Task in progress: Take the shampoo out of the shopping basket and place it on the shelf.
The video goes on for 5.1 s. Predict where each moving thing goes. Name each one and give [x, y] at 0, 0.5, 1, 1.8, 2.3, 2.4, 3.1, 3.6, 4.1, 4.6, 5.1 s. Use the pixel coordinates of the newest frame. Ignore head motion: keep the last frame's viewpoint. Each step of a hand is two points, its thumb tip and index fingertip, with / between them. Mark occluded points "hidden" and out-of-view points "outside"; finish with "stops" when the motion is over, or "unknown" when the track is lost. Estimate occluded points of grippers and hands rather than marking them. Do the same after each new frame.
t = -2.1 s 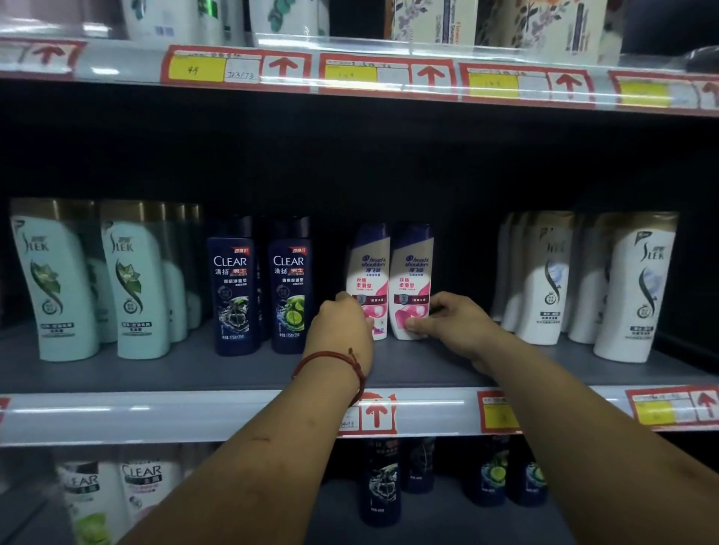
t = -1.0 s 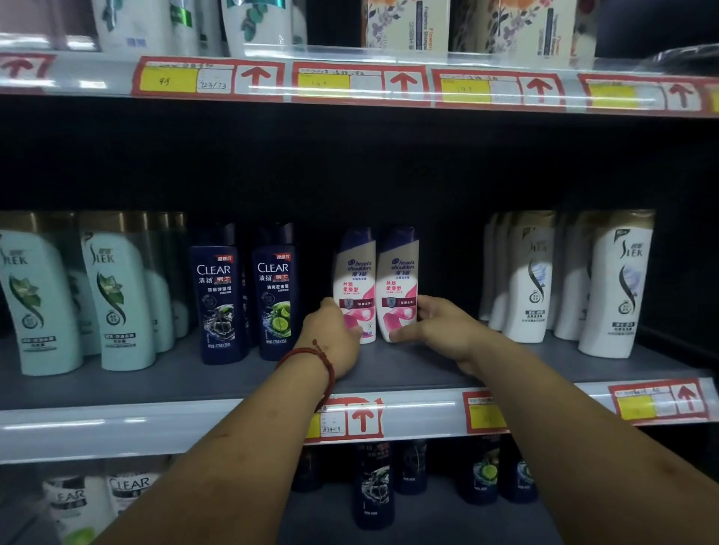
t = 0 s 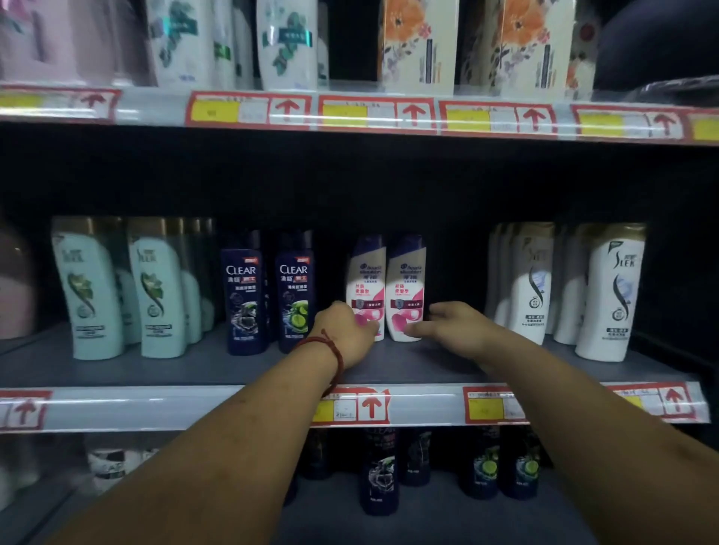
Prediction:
left hand: [376, 318]/[364, 320] [279, 329]/[282, 320] [281, 342]/[277, 327] [280, 341]/[276, 327] [216, 328]/[209, 330] [217, 329]/[210, 323] [214, 328]/[221, 328] [213, 331]/[223, 327] [216, 334]/[217, 350] [248, 341]/[236, 328] [246, 342]/[234, 332]
right hand: [400, 330]/[406, 321] [344, 323]/[356, 314] [300, 339]/[314, 329] [299, 339]/[314, 327] [249, 337]/[252, 337] [243, 340]/[247, 335] [254, 342]/[273, 321] [257, 341]/[274, 321] [274, 327]/[275, 336] [278, 336]/[303, 315] [275, 337]/[300, 318]

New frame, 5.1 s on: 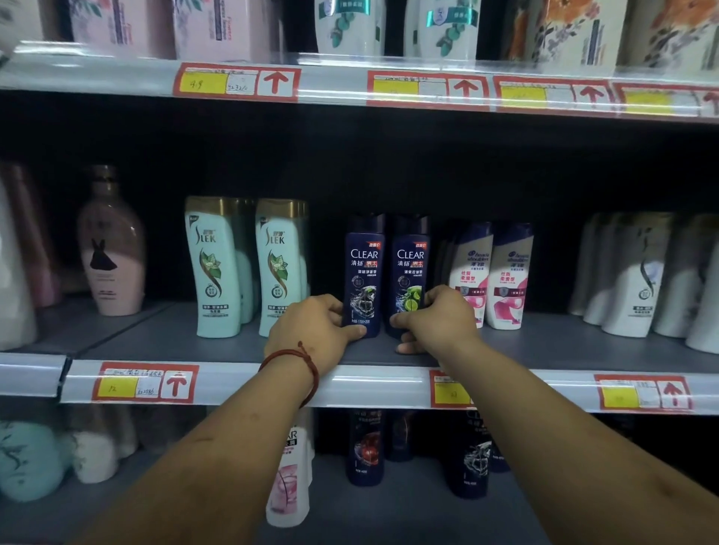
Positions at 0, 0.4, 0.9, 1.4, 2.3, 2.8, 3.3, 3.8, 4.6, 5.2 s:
left hand: [366, 324]/[350, 314] [367, 324]/[349, 315] [369, 320]/[343, 308] [267, 329]/[253, 313] [263, 322]/[264, 300] [262, 322]/[261, 291] [178, 295]/[171, 279] [175, 313]/[197, 283] [179, 315]/[204, 290] [179, 317]/[204, 296]
right hand: [393, 320]/[414, 302] [392, 319]/[413, 301] [401, 316]/[427, 300] [299, 314]/[310, 298] [282, 333]/[285, 317] [283, 333]/[287, 314] [258, 301]/[254, 295] [229, 321]/[234, 327] [240, 325]/[230, 333] [229, 324]/[233, 324]

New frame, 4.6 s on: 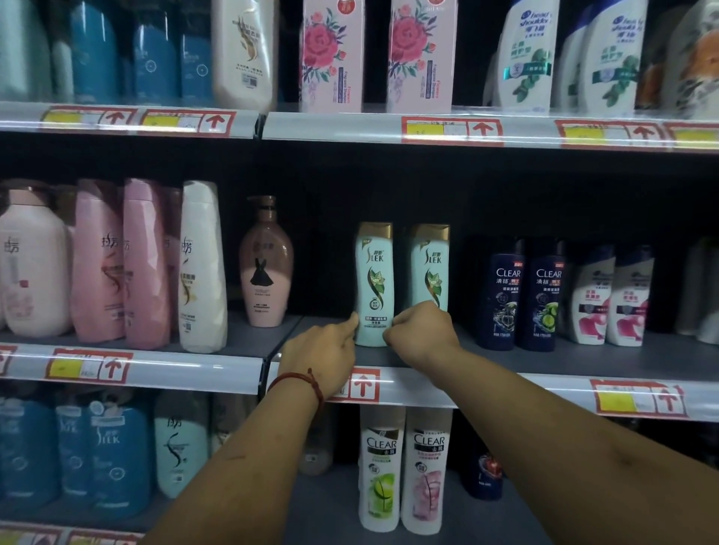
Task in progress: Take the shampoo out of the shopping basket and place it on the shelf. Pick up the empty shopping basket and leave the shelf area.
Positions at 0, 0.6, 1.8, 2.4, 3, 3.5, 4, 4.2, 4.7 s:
left hand: [349, 325]/[361, 304] [348, 327]/[360, 310] outside outside outside outside outside outside unknown
right hand: [400, 336]/[401, 342] [391, 334]/[389, 335] outside outside outside outside unknown

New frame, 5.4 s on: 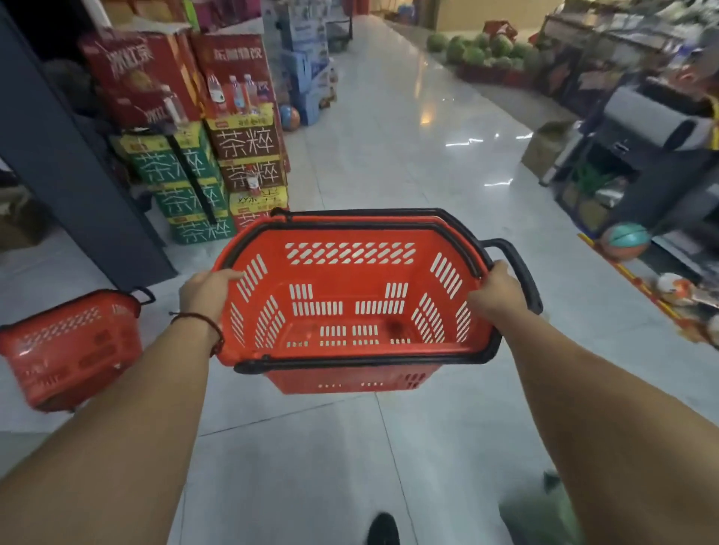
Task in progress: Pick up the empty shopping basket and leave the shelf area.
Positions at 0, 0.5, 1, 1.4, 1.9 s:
red plastic shopping basket: [353, 299] [339, 167] [343, 122] [339, 109] [342, 140]
left hand: [245, 268]/[240, 270] [274, 131]/[270, 138] [303, 89]/[299, 97] [305, 81]/[297, 82] [316, 122]/[316, 125]
right hand: [472, 294]/[487, 275] [399, 139]/[411, 132] [386, 102]/[394, 97] [370, 88]/[383, 76] [365, 121]/[373, 119]

